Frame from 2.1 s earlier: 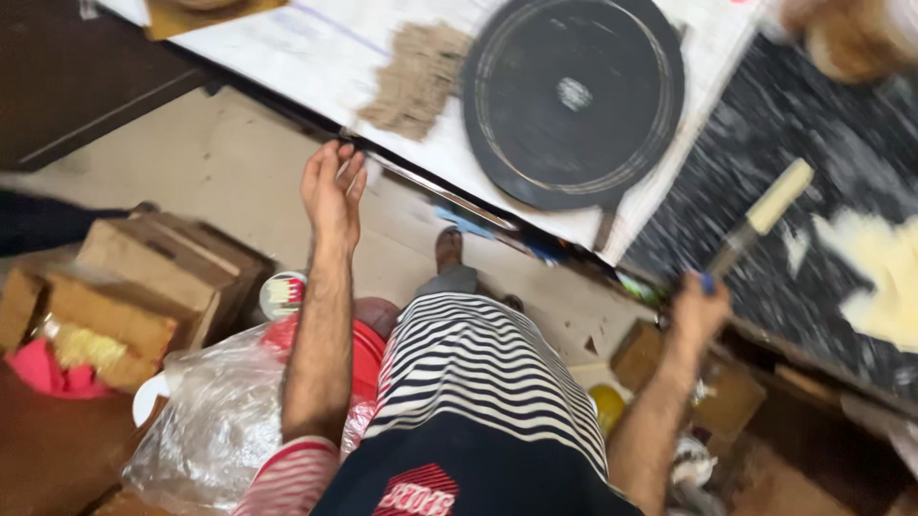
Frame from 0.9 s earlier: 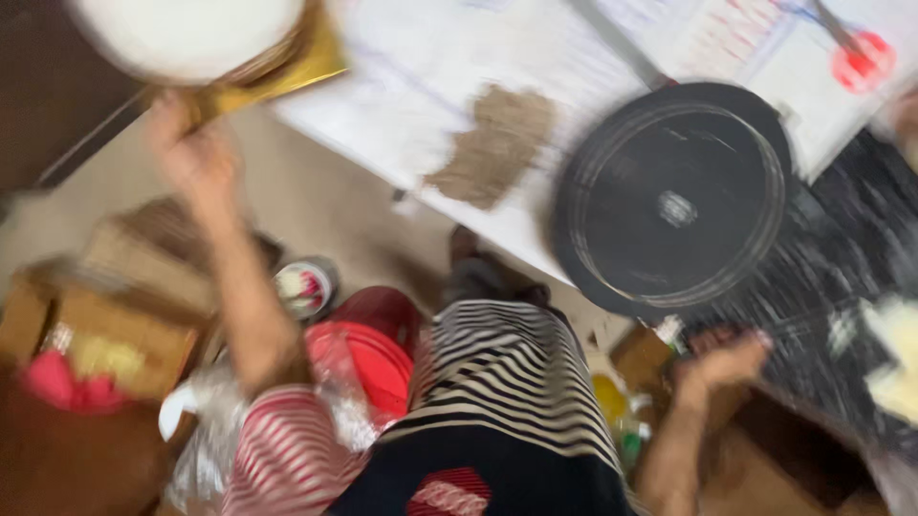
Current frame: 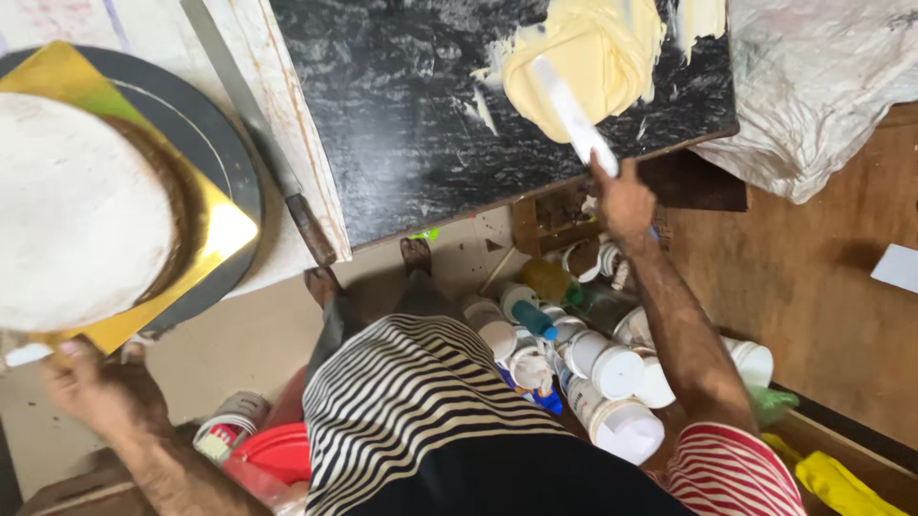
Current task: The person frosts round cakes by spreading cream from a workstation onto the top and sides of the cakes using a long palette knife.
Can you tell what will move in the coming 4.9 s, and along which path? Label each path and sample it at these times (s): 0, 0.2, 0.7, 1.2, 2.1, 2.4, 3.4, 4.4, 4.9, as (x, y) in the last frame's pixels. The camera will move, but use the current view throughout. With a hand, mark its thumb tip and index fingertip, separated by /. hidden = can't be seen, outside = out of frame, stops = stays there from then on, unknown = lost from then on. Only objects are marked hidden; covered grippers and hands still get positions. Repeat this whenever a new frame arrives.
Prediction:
blue-handled palette knife: (577, 126) (539, 127) (552, 112) (608, 114) (412, 191) (275, 155) (202, 210) (279, 139) (303, 206)
round cake on gold board: (79, 208) (75, 170) (64, 153) (82, 164) (144, 166) (139, 173) (100, 179) (85, 187) (92, 223)
dark round cake turntable: (108, 198) (108, 198) (108, 198) (108, 198) (108, 198) (108, 198) (81, 231) (46, 245) (71, 271)
left hand: (70, 340)/(74, 334) (81, 310)/(94, 309) (65, 287)/(103, 290) (83, 303)/(122, 308) (116, 279)/(139, 276) (130, 276)/(154, 274) (130, 291)/(105, 269) (161, 297)/(121, 263) (147, 293)/(18, 272)
right hand: (596, 189)/(593, 155) (563, 183)/(555, 154) (537, 175)/(540, 137) (604, 177)/(607, 143) (439, 236)/(435, 188) (343, 251)/(319, 202) (308, 261)/(263, 234) (340, 210)/(300, 176) (267, 250)/(300, 212)

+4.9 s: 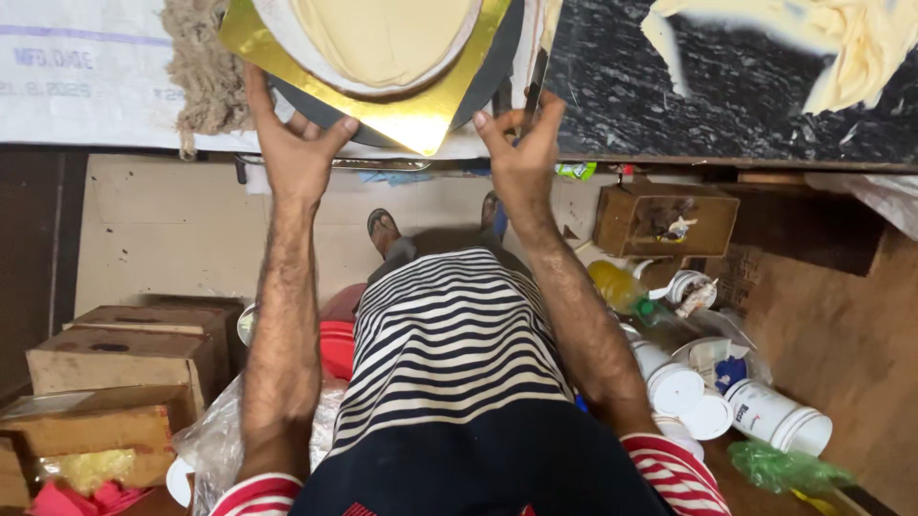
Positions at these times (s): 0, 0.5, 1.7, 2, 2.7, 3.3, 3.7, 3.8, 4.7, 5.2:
blue-handled palette knife: (535, 86) (562, 67) (546, 74) (659, 56) (689, 75) (473, 31) (482, 32) (474, 30) (500, 34) (499, 54)
round cake on gold board: (373, 22) (390, 19) (382, 30) outside outside outside (373, 1) (370, 1) (371, 20) (375, 30)
dark round cake turntable: (390, 40) (395, 20) (395, 20) (395, 20) (395, 20) (302, 66) (306, 52) stops
left hand: (353, 125)/(258, 60) (378, 122)/(223, 34) (388, 100)/(233, 23) (320, 111)/(213, 60) (255, 85)/(247, 76) (256, 61)/(275, 74) (343, 114)/(345, 112) (367, 122)/(364, 115) (360, 146)/(333, 107) (364, 160)/(340, 108)
right hand: (483, 119)/(524, 93) (504, 101)/(539, 88) (487, 105)/(518, 89) (628, 100)/(655, 83) (687, 134)/(692, 108) (521, 117)/(507, 72) (519, 110)/(503, 67) (512, 120)/(500, 70) (525, 117)/(516, 71) (520, 131)/(510, 82)

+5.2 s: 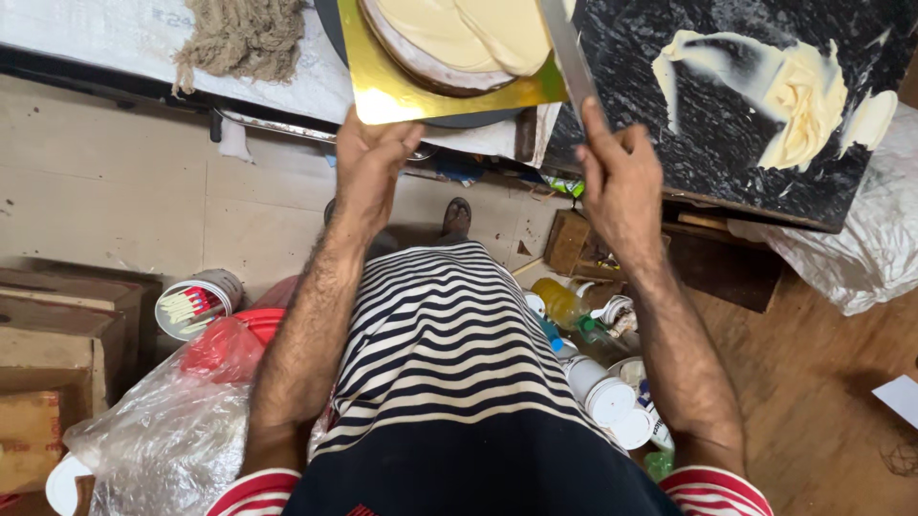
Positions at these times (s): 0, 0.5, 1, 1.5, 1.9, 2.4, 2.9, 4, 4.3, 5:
blue-handled palette knife: (577, 75) (574, 72) (566, 62) (554, 49) (570, 33) (578, 39) (524, 60) (645, 89) (775, 182) (694, 190)
round cake on gold board: (456, 23) (465, 21) (475, 10) outside outside (464, 5) (484, 4) outside outside outside
dark round cake turntable: (438, 29) (449, 28) (439, 24) (447, 12) (459, 15) (456, 21) (442, 20) outside outside (442, 4)
left hand: (416, 146)/(395, 89) (418, 141)/(387, 94) (416, 143)/(391, 93) (413, 134)/(378, 91) (397, 142)/(381, 104) (316, 18)/(331, 15) (406, 128)/(399, 92) (399, 146)/(391, 97) (388, 92)/(408, 65) (379, 85)/(397, 102)
right hand: (576, 149)/(582, 102) (573, 154)/(581, 106) (569, 153)/(576, 103) (558, 142)/(565, 91) (574, 129)/(579, 76) (573, 132)/(583, 82) (540, 164)/(544, 112) (620, 163)/(645, 124) (733, 222)/(764, 207) (704, 231)/(695, 206)

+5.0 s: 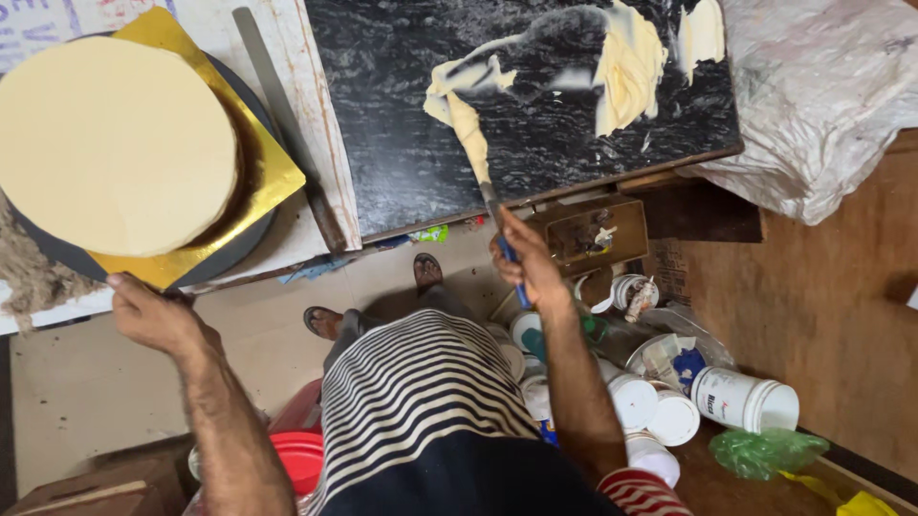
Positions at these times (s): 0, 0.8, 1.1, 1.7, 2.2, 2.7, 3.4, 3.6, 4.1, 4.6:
blue-handled palette knife: (486, 189) (627, 136) (577, 158) (453, 191) (427, 161) (471, 145) (441, 161) (441, 194) (526, 156) (483, 229)
round cake on gold board: (118, 146) (138, 145) (112, 159) (117, 162) (108, 161) (101, 156) (124, 160) (155, 179) (115, 240) (196, 227)
dark round cake turntable: (143, 169) (143, 169) (143, 169) (143, 169) (143, 169) (143, 169) (143, 169) (143, 169) (143, 169) (198, 247)
left hand: (108, 277)/(148, 274) (103, 278)/(142, 296) (110, 287)/(148, 295) (98, 292)/(136, 303) (83, 292)/(124, 304) (88, 292)/(129, 308) (118, 288)/(148, 293) (138, 288)/(170, 298) (85, 316)/(122, 309) (133, 299)/(163, 304)
right hand: (510, 223)/(503, 199) (620, 193)/(631, 164) (573, 190)/(588, 165) (474, 228)/(475, 200) (454, 236)/(453, 205) (479, 203)/(490, 176) (463, 237)/(456, 202) (462, 242)/(453, 246) (545, 213)/(538, 182) (504, 253)/(496, 238)

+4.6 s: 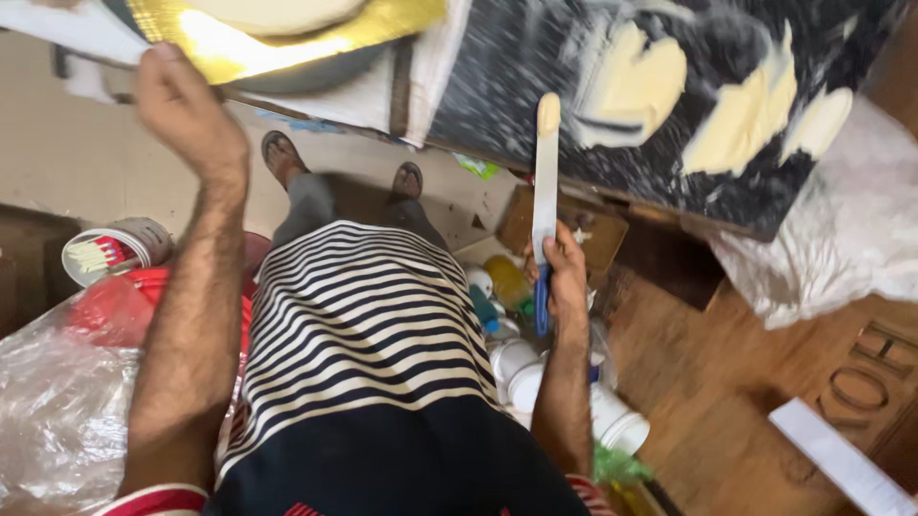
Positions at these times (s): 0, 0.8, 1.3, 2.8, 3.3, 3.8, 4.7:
blue-handled palette knife: (545, 208) outside outside (615, 189) (639, 174) (578, 229) outside
round cake on gold board: (280, 11) outside outside (197, 3) (199, 11) outside outside
dark round cake turntable: (265, 36) outside outside (184, 56) (211, 53) (249, 22) outside
left hand: (162, 49)/(188, 76) (302, 87)/(285, 53) (251, 45)/(248, 16) (80, 35)/(113, 15) (74, 45)/(106, 20) unknown
right hand: (552, 243)/(549, 223) outside outside (614, 232)/(629, 210) (626, 218)/(633, 186) (579, 252)/(581, 219) outside

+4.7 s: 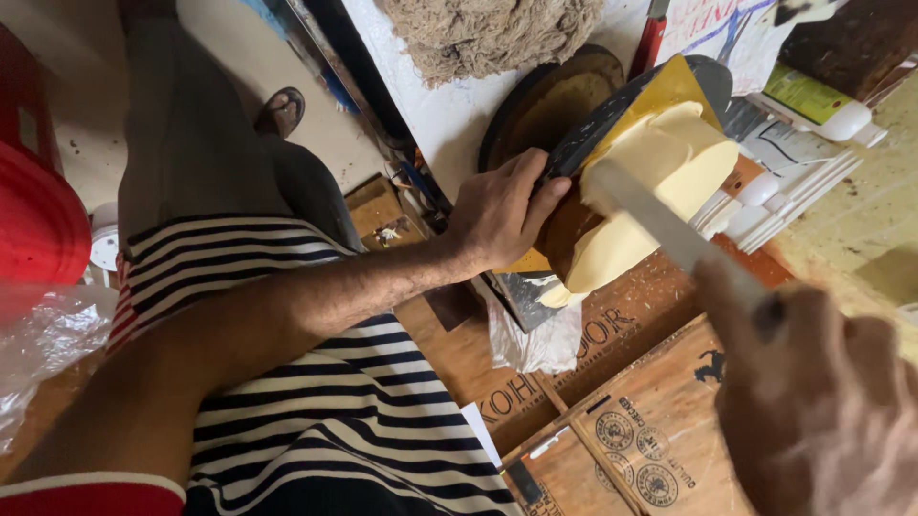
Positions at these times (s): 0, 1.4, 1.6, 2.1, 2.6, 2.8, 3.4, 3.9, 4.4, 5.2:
blue-handled palette knife: (681, 241) (580, 336) (608, 303) (580, 285) (586, 280) (557, 296) (743, 322) (714, 264) (704, 292) (595, 310)
round cake on gold board: (645, 193) (638, 182) (639, 100) (618, 93) (617, 106) (612, 140) (685, 234) (686, 230) (692, 244) (652, 154)
dark round cake turntable: (595, 132) (604, 185) (601, 125) (587, 116) (587, 128) (588, 154) (631, 188) (644, 180) (649, 187) (622, 163)
left hand: (562, 184)/(541, 176) (580, 139)/(586, 97) (580, 129)/(587, 99) (554, 141)/(562, 101) (569, 146)/(570, 106) (580, 144)/(567, 103) (621, 189)/(609, 186) (624, 213)/(606, 204) (624, 220)/(612, 212) (585, 142)/(579, 128)
right hand: (763, 322)/(722, 257) (562, 367)/(569, 352) (585, 318)/(600, 312) (575, 296)/(570, 297) (573, 301)/(584, 289) (560, 306)/(558, 288) (765, 376)/(772, 345) (761, 318)/(738, 283) (753, 360)/(739, 320) (584, 322)/(591, 317)

